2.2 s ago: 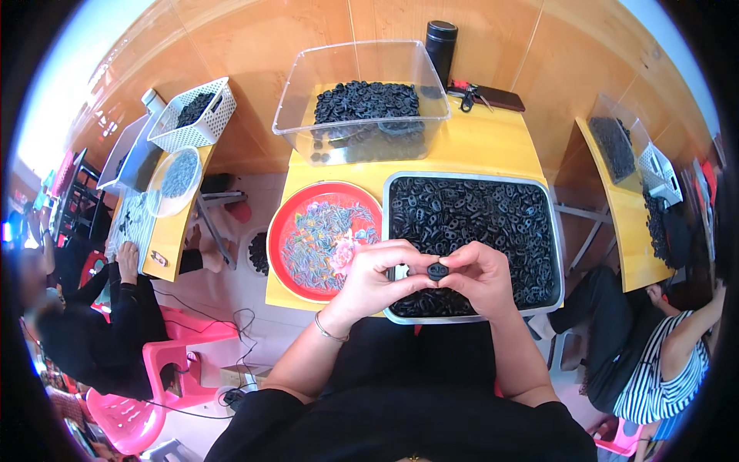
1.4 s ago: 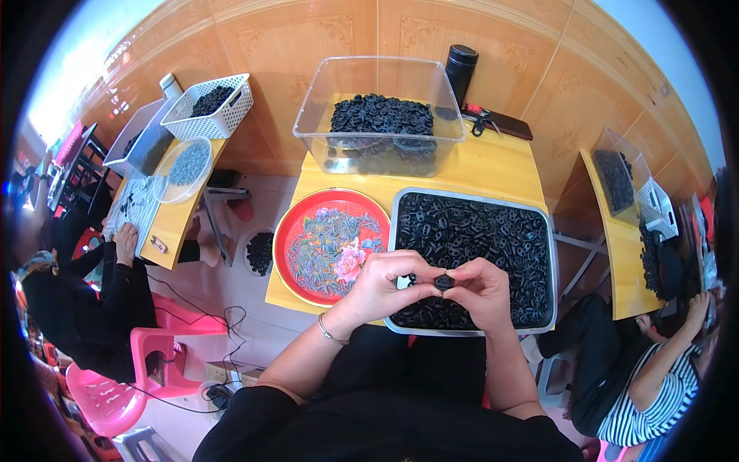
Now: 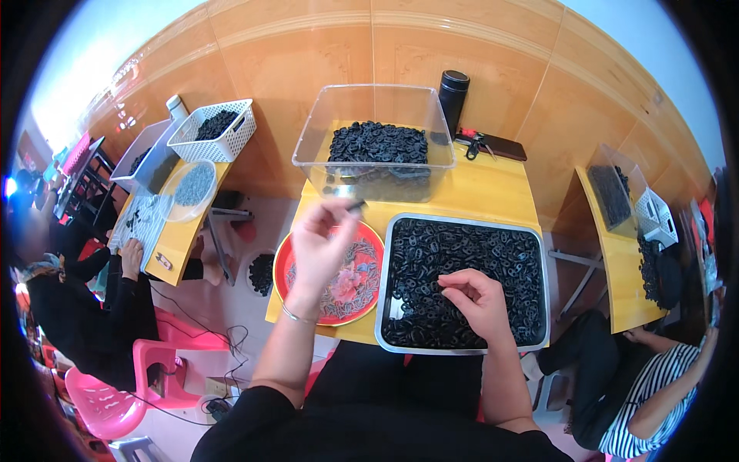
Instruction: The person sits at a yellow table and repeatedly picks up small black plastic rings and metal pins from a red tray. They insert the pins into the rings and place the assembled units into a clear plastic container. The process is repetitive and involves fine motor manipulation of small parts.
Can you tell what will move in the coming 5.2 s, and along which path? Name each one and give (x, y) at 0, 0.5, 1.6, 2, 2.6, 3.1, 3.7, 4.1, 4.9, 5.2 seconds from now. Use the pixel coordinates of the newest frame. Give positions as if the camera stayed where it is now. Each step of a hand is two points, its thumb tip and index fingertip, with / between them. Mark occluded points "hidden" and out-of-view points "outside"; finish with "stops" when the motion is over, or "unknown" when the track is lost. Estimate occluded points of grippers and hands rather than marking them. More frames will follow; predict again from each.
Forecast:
left hand: (357, 216)/(353, 205) (357, 132)/(356, 111) (359, 275)/(362, 270) (357, 268)/(356, 266) (364, 261)/(368, 256) (417, 295)/(418, 290) (414, 291)/(410, 290) (396, 289)/(403, 273) (342, 262)/(347, 275) (351, 262)/(356, 275)
right hand: (447, 292)/(444, 280) (450, 294)/(447, 281) (426, 324)/(421, 302) (427, 323)/(422, 301) (419, 318)/(417, 302) (420, 303)/(420, 296) (423, 305)/(426, 302) (431, 298)/(426, 299) (436, 292)/(435, 294) (417, 293)/(415, 288)

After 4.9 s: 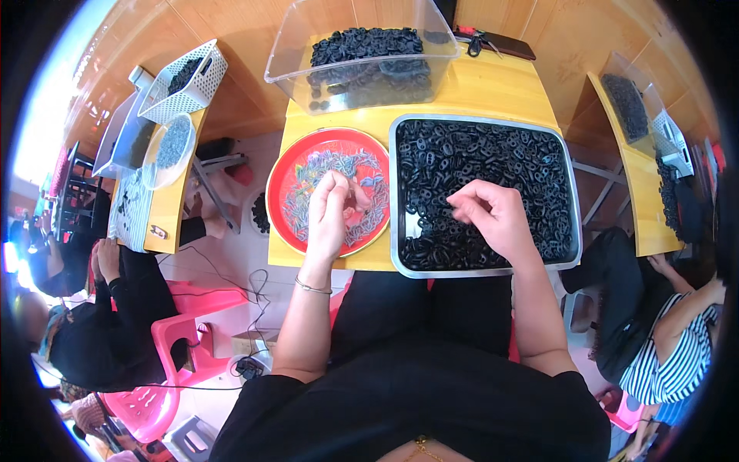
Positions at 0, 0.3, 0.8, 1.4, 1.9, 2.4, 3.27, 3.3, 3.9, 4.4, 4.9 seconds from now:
small black plastic insert: hidden hidden hidden (425, 215) (430, 225) (430, 223) (430, 222) (430, 222) (433, 221) (456, 205) (456, 209)
left hand: (340, 179)/(348, 194) (350, 178)/(359, 192) (377, 188)/(379, 182) (410, 215)/(416, 211) (419, 225)/(425, 218) (423, 229)/(426, 222) (422, 225)/(421, 226) (421, 225)/(421, 225) (420, 225)/(423, 221) (415, 229)/(423, 222) (422, 220)/(422, 219)
right hand: (457, 202)/(457, 204) (434, 205)/(431, 199) (425, 207)/(419, 196) (436, 220)/(433, 209) (440, 227)/(436, 215) (439, 228)/(438, 218) (438, 229)/(438, 218) (438, 228)/(438, 217) (442, 224)/(442, 216) (464, 208)/(464, 202) (461, 208)/(462, 191)

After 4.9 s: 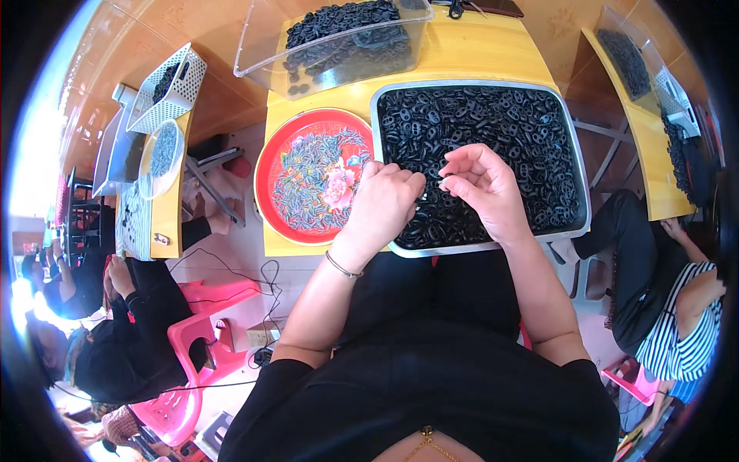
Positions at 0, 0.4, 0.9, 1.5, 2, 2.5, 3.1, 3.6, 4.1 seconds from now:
small black plastic insert: (445, 181) (442, 177) (448, 162) (439, 178) (442, 185) hidden hidden hidden hidden
black plastic ring: hidden (411, 179) (417, 154) (414, 173) (428, 182) (428, 188) (429, 190) (431, 198) (433, 203)
left hand: (413, 195)/(413, 195) (411, 189)/(406, 174) (411, 167)/(411, 142) (406, 185)/(404, 157) (420, 194)/(419, 167) (418, 201)/(418, 177) (420, 203)/(422, 182) (419, 198)/(413, 166) (422, 204)/(418, 173)
right hand: (450, 181)/(450, 161) (448, 182)/(445, 162) (453, 170)/(451, 138) (446, 186)/(442, 167) (447, 194)/(447, 179) (441, 197)/(445, 184) (437, 197)/(443, 187) (434, 220)/(421, 180) (428, 219)/(428, 193)

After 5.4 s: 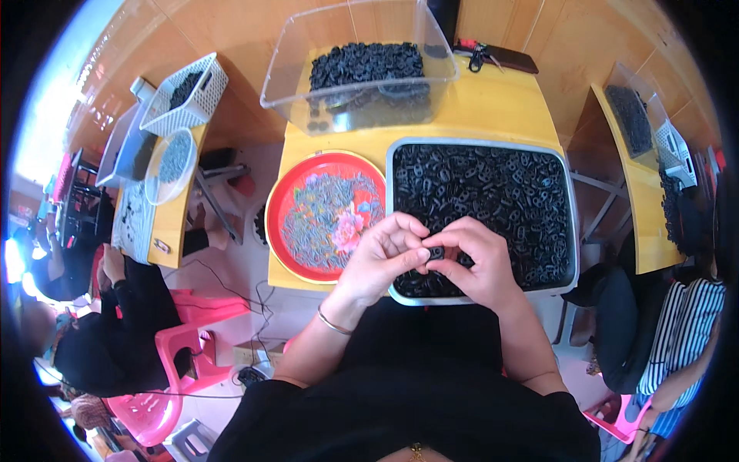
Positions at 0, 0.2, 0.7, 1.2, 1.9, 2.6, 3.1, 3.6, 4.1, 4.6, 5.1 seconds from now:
black plastic ring: (435, 252) (426, 213) hidden hidden hidden hidden hidden hidden hidden hidden hidden
left hand: (424, 250)/(421, 232) (415, 210)/(412, 195) (359, 126)/(362, 128) (350, 229)/(351, 225) (353, 220)/(353, 214) (335, 214)/(338, 209) (397, 222)/(405, 213) (414, 241)/(412, 223) (418, 245)/(415, 226) (406, 235)/(408, 231) (406, 240)/(406, 240)
right hand: (431, 264)/(432, 240) (441, 253)/(442, 220) (462, 232)/(456, 218) (461, 232)/(452, 222) (456, 234)/(451, 223) (427, 243)/(421, 235) (429, 239)/(431, 232) (439, 248)/(436, 233) (436, 248)/(435, 235) (429, 238)/(424, 225) (425, 241)/(420, 230)

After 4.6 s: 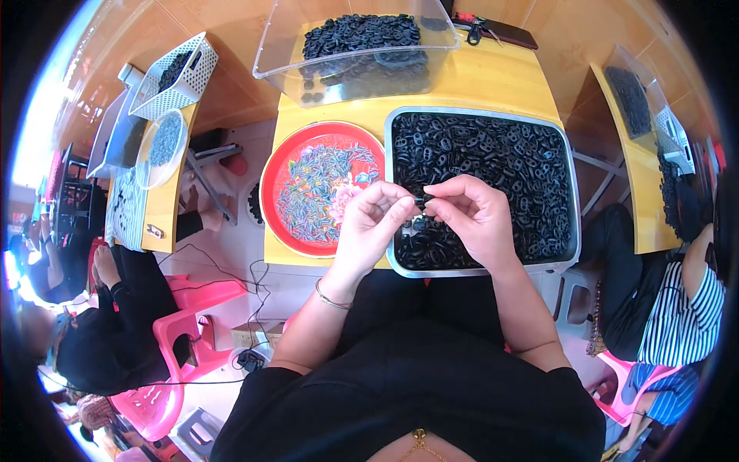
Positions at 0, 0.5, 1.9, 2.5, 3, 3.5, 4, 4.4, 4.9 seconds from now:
small black plastic insert: (421, 202) (421, 204) (424, 204) (462, 194) (461, 197) (468, 197) (462, 201) (457, 200) (455, 202)
left hand: (410, 203)/(412, 199) (410, 209)/(410, 209) (409, 211)/(407, 201) (415, 230)/(422, 217) (407, 221)/(405, 218) (410, 228)/(415, 221) (417, 198)/(421, 182) (419, 191)/(424, 175) (429, 206)/(432, 183)
right hand: (433, 206)/(429, 193) (430, 209)/(424, 198) (437, 211)/(430, 198) (466, 199)/(465, 185) (467, 206)/(466, 192) (474, 201)/(472, 183) (469, 207)/(465, 193) (462, 209)/(459, 190) (458, 211)/(457, 192)

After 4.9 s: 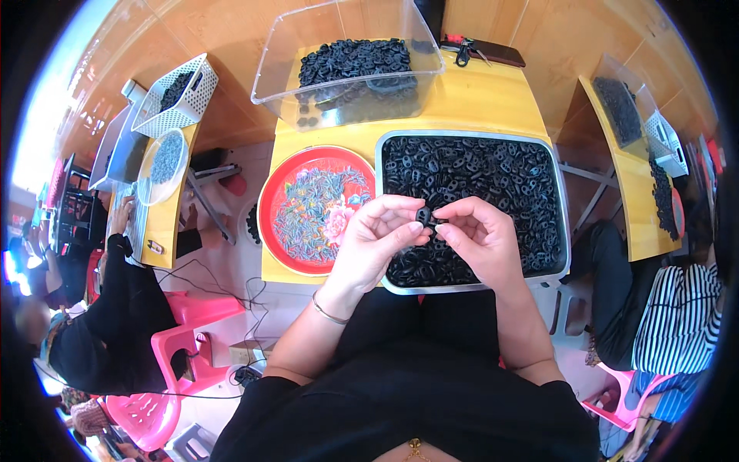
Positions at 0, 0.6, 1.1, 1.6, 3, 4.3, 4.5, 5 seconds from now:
black plastic ring: (425, 216) (427, 221) (428, 223) (430, 224) (428, 233) stops
right hand: (442, 229)/(441, 211) (438, 230)/(443, 218) (439, 231)/(442, 222) (440, 230)/(443, 221) (424, 250)/(421, 219) (427, 249)/(425, 222) stops

